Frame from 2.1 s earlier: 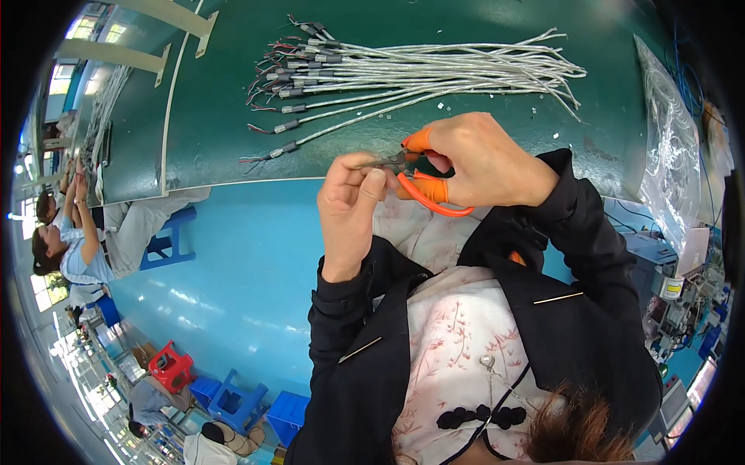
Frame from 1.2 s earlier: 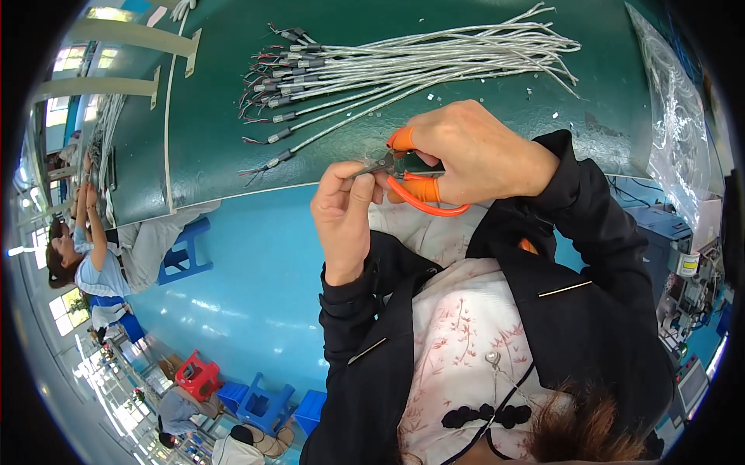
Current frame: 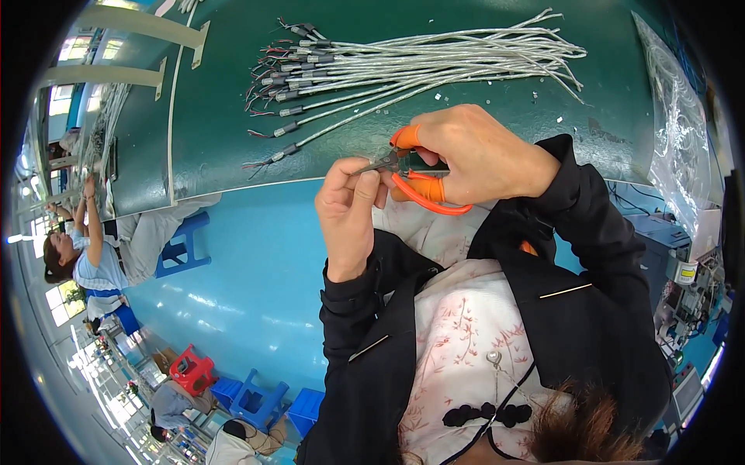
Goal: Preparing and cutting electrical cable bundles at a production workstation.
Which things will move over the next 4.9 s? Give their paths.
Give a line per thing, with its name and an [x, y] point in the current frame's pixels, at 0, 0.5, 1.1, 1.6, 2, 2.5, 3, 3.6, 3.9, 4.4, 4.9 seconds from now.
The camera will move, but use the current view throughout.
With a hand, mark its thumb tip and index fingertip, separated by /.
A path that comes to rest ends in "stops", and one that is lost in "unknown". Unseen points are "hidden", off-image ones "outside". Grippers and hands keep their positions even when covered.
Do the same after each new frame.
orange-handled cutting pliers: [407, 174] [407, 176] [408, 176] [407, 175] [409, 179] [413, 183] [418, 178] [460, 123] [466, 115] stops
grey cable with stripped end: [382, 172] [380, 173] [376, 174] [369, 177] [367, 184] [370, 189] [355, 184] [361, 188] [381, 204] [380, 267] [283, 218]
left hand: [371, 174]/[372, 161] [367, 173]/[374, 164] [364, 174]/[371, 166] [355, 176]/[367, 170] [353, 182]/[370, 181] [356, 190]/[378, 196] [347, 187]/[367, 189] [353, 196]/[350, 189] [371, 225]/[370, 207] [366, 273]/[370, 265] [286, 230]/[288, 223]
right hand: [416, 178]/[409, 149] [413, 177]/[403, 147] [413, 180]/[406, 150] [405, 188]/[411, 161] [407, 189]/[398, 159] [415, 193]/[401, 166] [417, 187]/[403, 156] [442, 122]/[452, 105] [392, 219]/[397, 205] [391, 276]/[401, 265] [411, 36]/[406, 33]

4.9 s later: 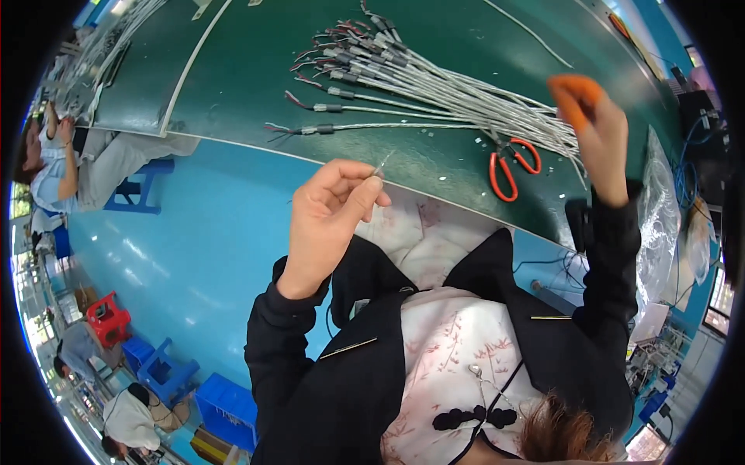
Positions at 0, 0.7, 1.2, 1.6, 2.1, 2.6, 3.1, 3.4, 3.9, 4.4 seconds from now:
grey cable with stripped end: [377, 171] [399, 166] [448, 170] [439, 178] [439, 175] [427, 175] [438, 167] [439, 167] [430, 174] [433, 173]
left hand: [376, 185]/[377, 179] [401, 180]/[406, 177] [447, 183]/[449, 171] [426, 169]/[433, 159] [429, 176]/[433, 164] [418, 176]/[419, 171] [431, 164]/[429, 160] [433, 165]/[431, 156] [426, 177]/[424, 171] [432, 176]/[429, 164]
right hand: [563, 93]/[554, 86] [490, 151]/[484, 135] [456, 197]/[444, 188] [449, 195]/[437, 189] [447, 192]/[446, 182] [441, 186]/[447, 180] [445, 172]/[444, 169] [447, 174]/[444, 171] [435, 185]/[440, 178] [438, 184]/[438, 178]

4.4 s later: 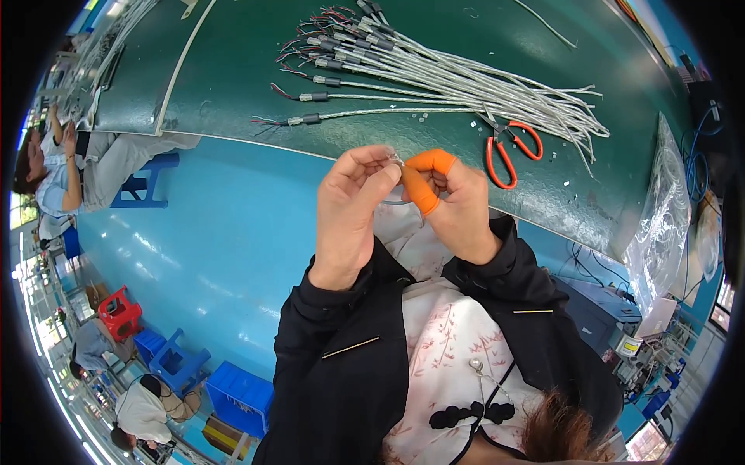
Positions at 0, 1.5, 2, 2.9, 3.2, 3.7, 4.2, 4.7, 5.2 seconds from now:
grey cable with stripped end: [399, 166] [394, 198] [388, 208] [399, 194] [401, 194] [398, 203] [386, 222] [411, 189] [416, 189]
left hand: [394, 170]/[392, 156] [386, 199]/[381, 187] [381, 196]/[391, 198] [393, 200]/[394, 195] [393, 206]/[392, 196] [387, 213]/[386, 202] [374, 222]/[374, 223] [400, 200]/[409, 204] [408, 200]/[406, 182]
right hand: [407, 177]/[408, 170] [417, 205]/[409, 192] [409, 212]/[403, 199] [414, 201]/[396, 197] [420, 195]/[400, 203] [412, 209]/[402, 216] [401, 221]/[397, 211] [424, 192]/[410, 187] [431, 193]/[417, 188]

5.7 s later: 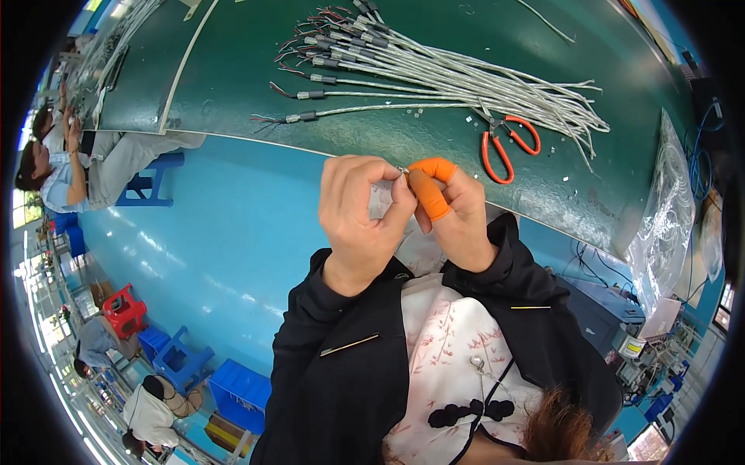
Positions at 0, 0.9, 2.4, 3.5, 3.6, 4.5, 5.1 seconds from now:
grey cable with stripped end: [404, 172] [410, 185] [378, 211] [380, 187] [379, 187] [410, 176] [402, 175]
left hand: [397, 180]/[391, 171] [386, 180]/[396, 162] [365, 212]/[368, 210] [363, 212]/[355, 176] [366, 211]/[359, 176] [404, 189]/[401, 184] [383, 191]/[374, 157]
right hand: [414, 180]/[403, 179] [421, 174]/[404, 192] [388, 209]/[374, 204] [390, 195]/[386, 182] [388, 198]/[385, 184] [414, 185]/[420, 173] [409, 188]/[405, 172]

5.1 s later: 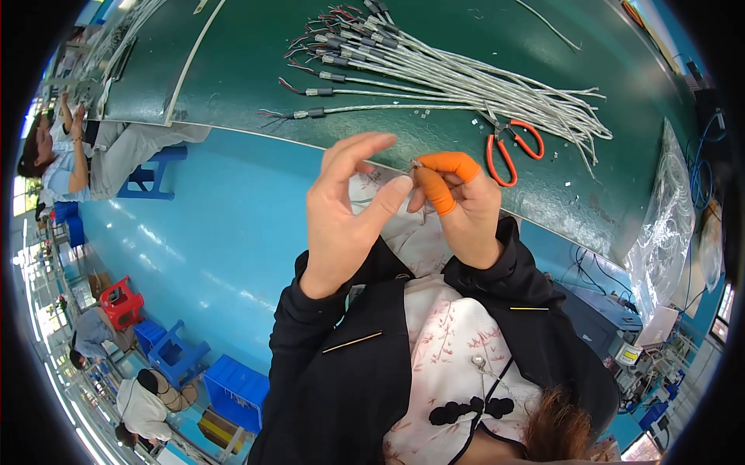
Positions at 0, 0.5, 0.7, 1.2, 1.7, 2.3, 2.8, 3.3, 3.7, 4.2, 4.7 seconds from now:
grey cable with stripped end: [414, 167] [396, 168] [398, 169] [406, 191] [394, 168] [397, 167] [358, 203] [337, 248] [361, 194] [399, 169] [402, 188]
left hand: [397, 181]/[390, 148] [389, 174]/[388, 165] [389, 173]/[387, 170] [387, 179]/[379, 160] [389, 178]/[388, 170] [382, 176]/[392, 166] [348, 217]/[350, 202] [324, 254]/[323, 249] [357, 206]/[352, 195] [389, 178]/[394, 170] [389, 198]/[377, 182]
right hand: [421, 180]/[417, 164] [403, 190]/[399, 171] [407, 187]/[403, 170] [420, 178]/[411, 163] [404, 186]/[401, 169] [406, 189]/[408, 170] [375, 212]/[366, 200] [352, 254]/[344, 241] [367, 211]/[362, 204] [407, 174]/[395, 173] [417, 171]/[405, 164]

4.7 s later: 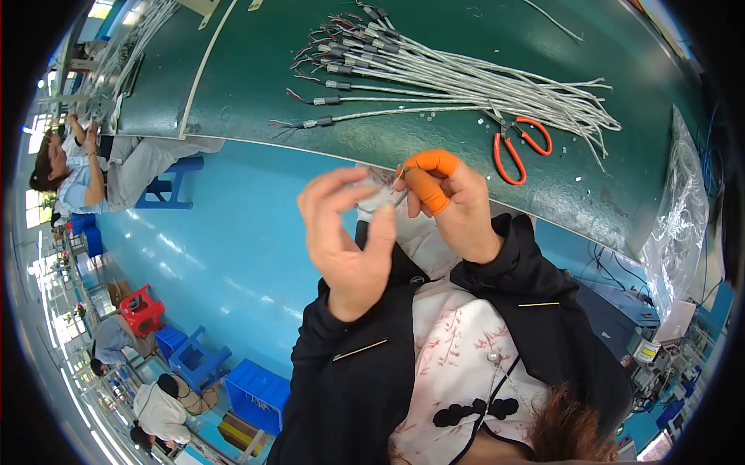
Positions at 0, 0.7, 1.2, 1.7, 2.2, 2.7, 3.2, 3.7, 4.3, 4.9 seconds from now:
grey cable with stripped end: [400, 193] [377, 200] [398, 184] [395, 190] [386, 186] [394, 172] [414, 168] [421, 163] [427, 151] [439, 154]
left hand: [388, 203]/[375, 189] [372, 210]/[365, 194] [379, 197]/[393, 189] [381, 197]/[369, 169] [378, 196]/[375, 183] [389, 177]/[391, 171] [407, 174]/[406, 167] [415, 171]/[412, 164] [420, 154]/[421, 151] [431, 158]/[432, 153]
right hand: [414, 176]/[403, 170] [391, 198]/[388, 188] [404, 191]/[395, 186] [406, 184]/[396, 177] [398, 188]/[393, 174] [405, 181]/[407, 154] [425, 152]/[408, 149] [432, 143]/[407, 145] [438, 139]/[418, 141] [451, 138]/[428, 141]

